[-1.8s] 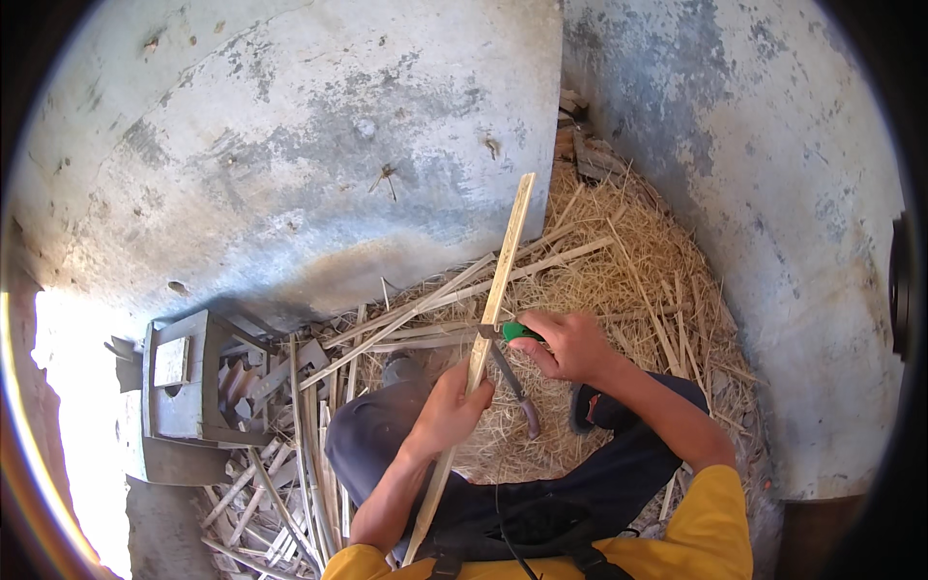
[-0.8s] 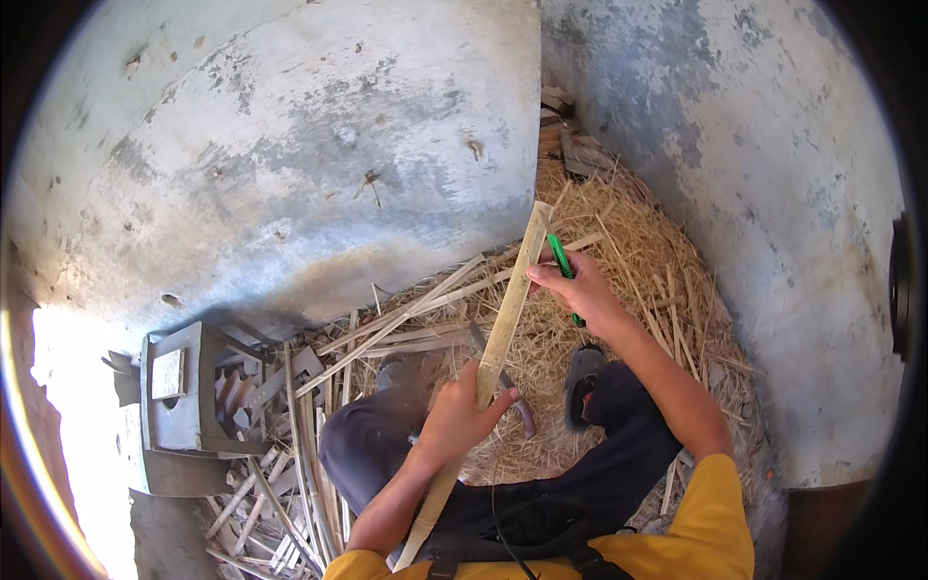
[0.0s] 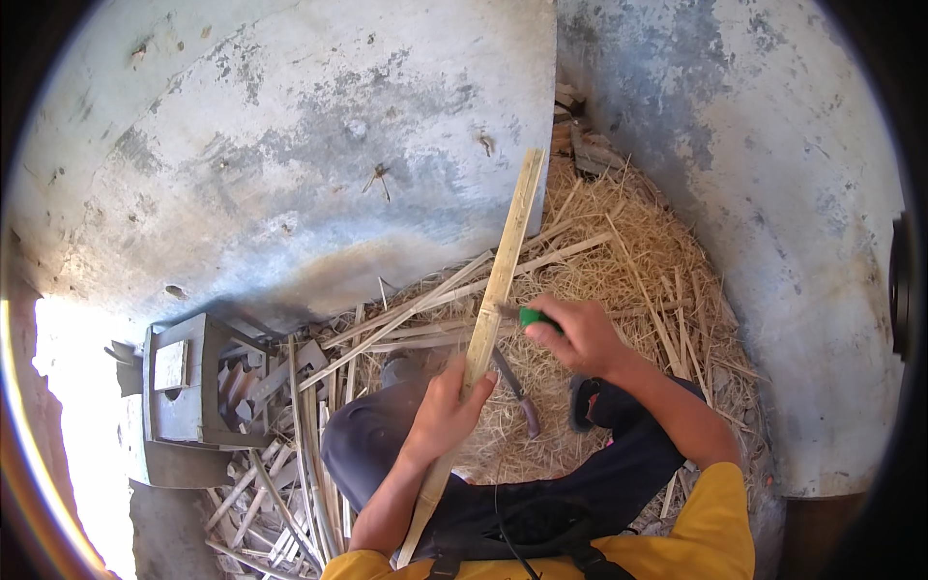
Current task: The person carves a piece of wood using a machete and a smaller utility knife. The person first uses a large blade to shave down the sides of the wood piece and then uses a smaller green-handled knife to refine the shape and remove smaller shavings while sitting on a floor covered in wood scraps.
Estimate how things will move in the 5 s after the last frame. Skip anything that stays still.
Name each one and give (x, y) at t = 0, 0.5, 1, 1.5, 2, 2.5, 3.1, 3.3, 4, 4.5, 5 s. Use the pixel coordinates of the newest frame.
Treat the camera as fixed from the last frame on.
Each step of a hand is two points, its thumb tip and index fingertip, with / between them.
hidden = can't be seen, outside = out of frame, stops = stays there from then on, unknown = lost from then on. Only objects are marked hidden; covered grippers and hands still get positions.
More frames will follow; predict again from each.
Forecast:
long pale bamboo strip: (483, 341) (485, 341) (480, 341) (496, 354) (486, 347) (484, 345) (494, 361) (514, 368) (486, 345) stops
green utility knife: (534, 318) (518, 337) (518, 323) (619, 217) (517, 344) (521, 328) (592, 221) (623, 214) (524, 325) (509, 351) (517, 334)
left hand: (493, 378)/(484, 368) (497, 385)/(488, 363) (489, 384)/(482, 367) (501, 397)/(492, 383) (497, 390)/(495, 385) (488, 388)/(479, 377) (493, 404)/(481, 395) (507, 416)/(498, 402) (494, 392)/(481, 401) stops
right hand: (533, 325)/(534, 315) (512, 354)/(525, 335) (514, 337)/(530, 326) (622, 218)/(617, 223) (509, 359)/(522, 343) (515, 343)/(528, 331) (586, 225)/(586, 224) (614, 207)/(617, 215) (520, 339)/(531, 322) (506, 365)/(520, 350) (513, 348)/(525, 334)

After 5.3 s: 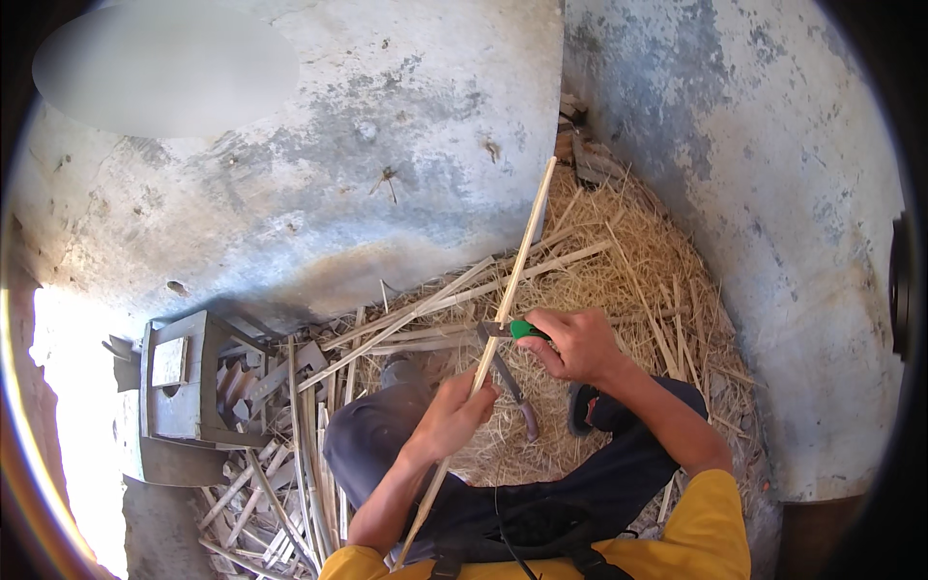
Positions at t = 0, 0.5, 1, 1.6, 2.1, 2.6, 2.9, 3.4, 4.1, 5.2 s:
long pale bamboo strip: (489, 351) (490, 359) (490, 349) (488, 352) (483, 352) (493, 352) (487, 351) (506, 357) (515, 363) (496, 349)
green utility knife: (523, 331) (561, 254) (567, 280) (523, 336) (525, 318) (597, 245) (521, 342) (573, 272) (615, 221) (561, 288)
left hand: (493, 389)/(488, 400) (495, 399)/(488, 411) (493, 389)/(487, 378) (490, 392)/(489, 374) (487, 389)/(483, 381) (497, 397)/(485, 408) (493, 392)/(485, 401) (501, 404)/(497, 393) (505, 410)/(496, 402) (500, 395)/(489, 406)
right hand: (520, 342)/(532, 329) (574, 260)/(582, 265) (568, 282)/(571, 282) (516, 354)/(528, 339) (518, 332)/(535, 319) (593, 255)/(590, 255) (517, 353)/(532, 337) (566, 283)/(571, 273) (609, 222)/(610, 222) (557, 301)/(563, 296)

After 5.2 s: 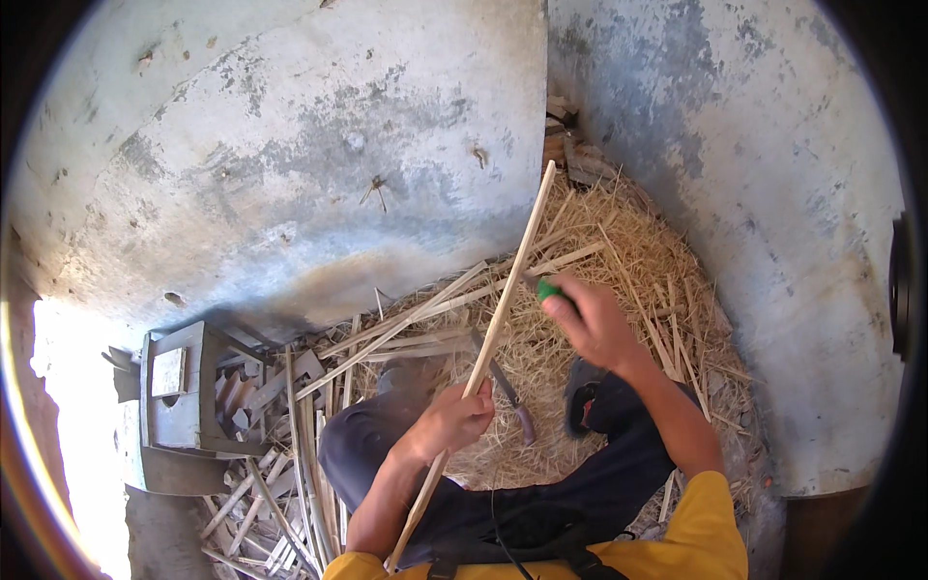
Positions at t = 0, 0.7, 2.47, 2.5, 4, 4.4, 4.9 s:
long pale bamboo strip: (486, 354) (483, 352) (515, 366) (514, 365) (483, 337) (488, 341) (500, 357)
green utility knife: (550, 291) (514, 337) (601, 232) (601, 230) (528, 328) (514, 337) (565, 274)
left hand: (491, 399)/(480, 411) (486, 402)/(479, 413) (494, 423)/(488, 427) (495, 423)/(489, 427) (479, 379)/(481, 410) (483, 380)/(485, 407) (495, 394)/(490, 418)
right hand: (545, 305)/(552, 299) (509, 352)/(525, 337) (595, 239)/(594, 234) (598, 235)/(596, 229) (527, 339)/(532, 325) (518, 353)/(523, 344) (562, 279)/(570, 275)

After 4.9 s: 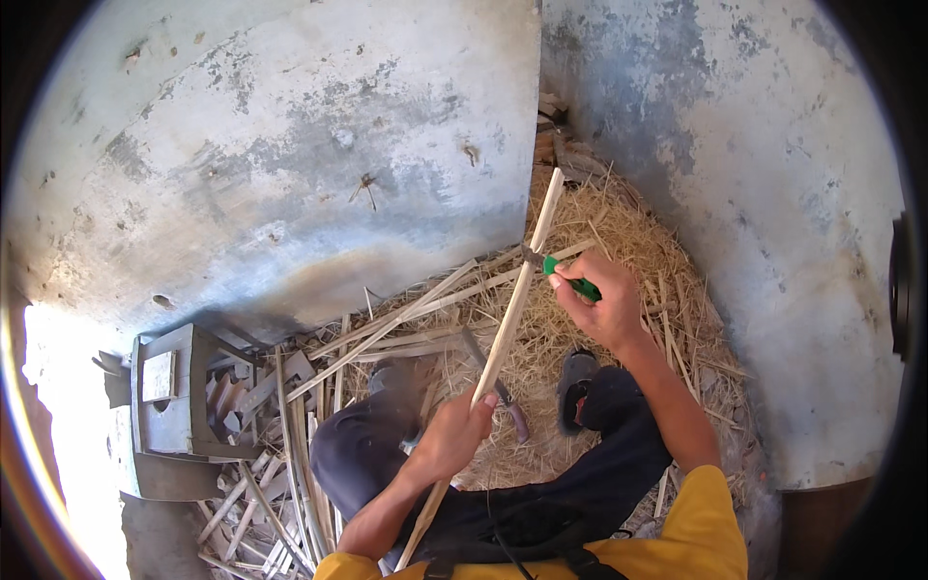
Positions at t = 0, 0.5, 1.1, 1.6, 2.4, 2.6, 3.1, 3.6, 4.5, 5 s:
long pale bamboo strip: (496, 357) (504, 362) (498, 362) (500, 371) (459, 386) (478, 407) (545, 440) (601, 383) (594, 319) (572, 312)
green utility knife: (561, 273) (571, 274) (572, 253) (598, 219) (634, 228) (605, 299) (640, 373) (734, 297) (547, 466) (532, 477)
left hand: (491, 395)/(487, 418) (495, 401)/(487, 423) (494, 398)/(485, 419) (495, 400)/(484, 419) (448, 427)/(453, 455) (460, 455)/(472, 480) (498, 520)/(525, 493) (453, 529)/(455, 497) (476, 497)/(501, 489) (489, 504)/(491, 497)
right hand: (557, 278)/(566, 274) (564, 280)/(575, 279) (570, 260)/(577, 257) (590, 216)/(601, 221) (615, 234)/(616, 229) (585, 301)/(579, 283) (598, 379)/(597, 361) (704, 282)/(700, 267) (544, 473)/(548, 455) (524, 486)/(532, 467)

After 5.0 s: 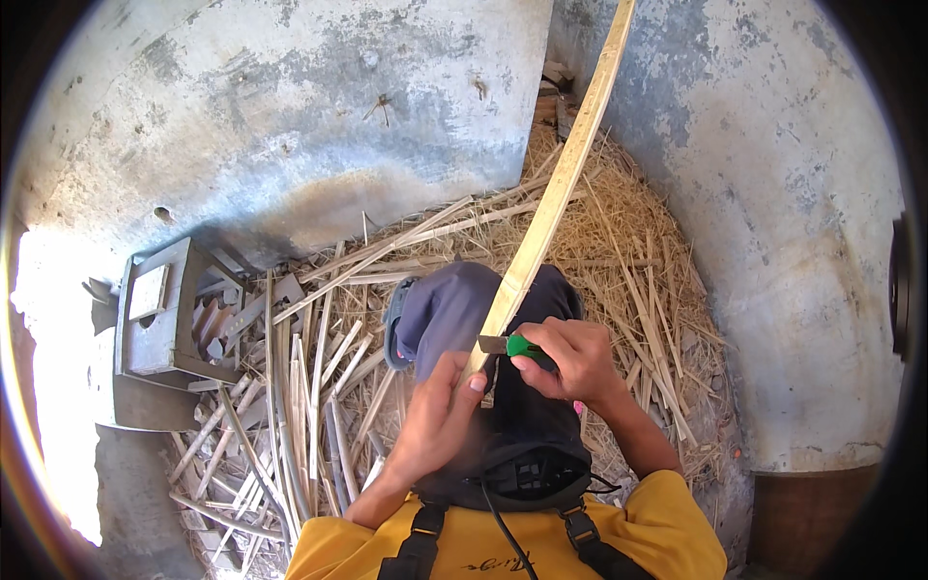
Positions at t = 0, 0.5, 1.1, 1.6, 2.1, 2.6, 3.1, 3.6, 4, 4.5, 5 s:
long pale bamboo strip: (563, 180) (577, 184) (563, 168) (561, 162) (582, 150) (554, 139) (558, 140) (541, 137) (562, 143) (584, 146) (593, 150)
green utility knife: (522, 347) (535, 339) (538, 323) (539, 313) (543, 307) (540, 292) (542, 283) (551, 257) (563, 248) (567, 246) (570, 246)
left hand: (478, 373)/(479, 371) (484, 379)/(484, 380) (498, 378)/(491, 366) (495, 357)/(492, 351) (496, 340)/(500, 352) (503, 338)/(491, 334) (501, 328)/(491, 308) (469, 285)/(498, 283) (475, 287)/(513, 291) (506, 308)/(507, 275) (510, 312)/(499, 276)
right hand: (514, 357)/(523, 335) (520, 350)/(535, 330) (528, 335)/(535, 316) (529, 328)/(534, 305) (535, 317)/(542, 288) (531, 305)/(530, 277) (524, 301)/(522, 274) (507, 274)/(508, 264) (515, 264)/(517, 252) (528, 257)/(518, 236) (540, 258)/(523, 231)

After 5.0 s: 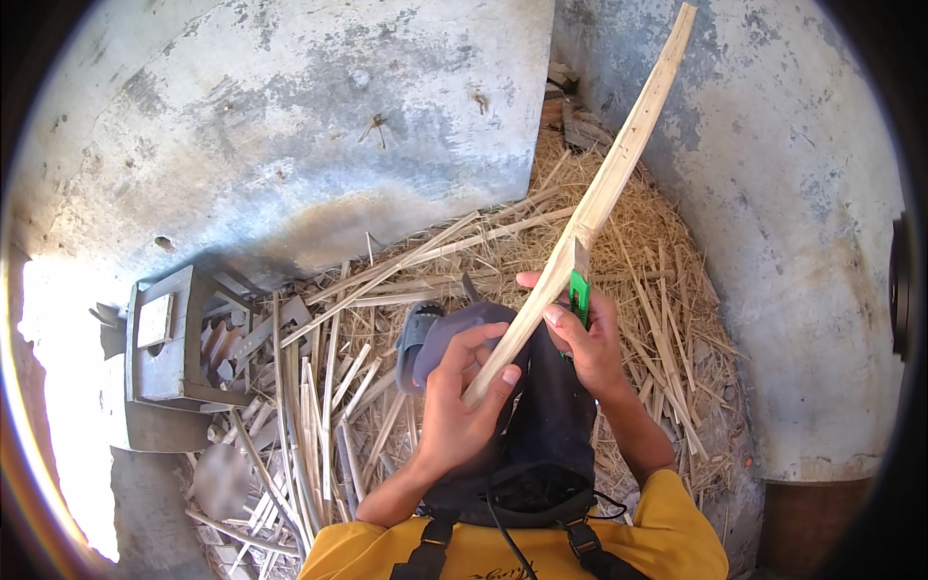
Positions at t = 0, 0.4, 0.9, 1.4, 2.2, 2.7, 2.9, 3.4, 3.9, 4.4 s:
long pale bamboo strip: (605, 188) (600, 176) (548, 176) (552, 176) (539, 175) (517, 168) (525, 166) (587, 178) (589, 179) (570, 180)
green utility knife: (579, 297) (550, 331) (554, 331) (545, 338) (537, 333) (555, 337) (559, 322) (558, 323) (556, 324) (541, 323)
left hand: (514, 370)/(502, 330) (505, 362)/(509, 353) (496, 367)/(496, 385) (498, 379)/(492, 399) (489, 388)/(491, 397) (484, 377)/(481, 386) (481, 377)/(480, 385) (491, 392)/(482, 405) (478, 405)/(471, 408) (466, 412)/(464, 414)
right hand: (546, 312)/(527, 280) (523, 335)/(508, 303) (534, 344)/(541, 310) (528, 351)/(536, 315) (518, 342)/(531, 314) (534, 357)/(532, 327) (542, 335)/(537, 302) (538, 337)/(544, 302) (538, 337)/(542, 302) (529, 331)/(534, 299)

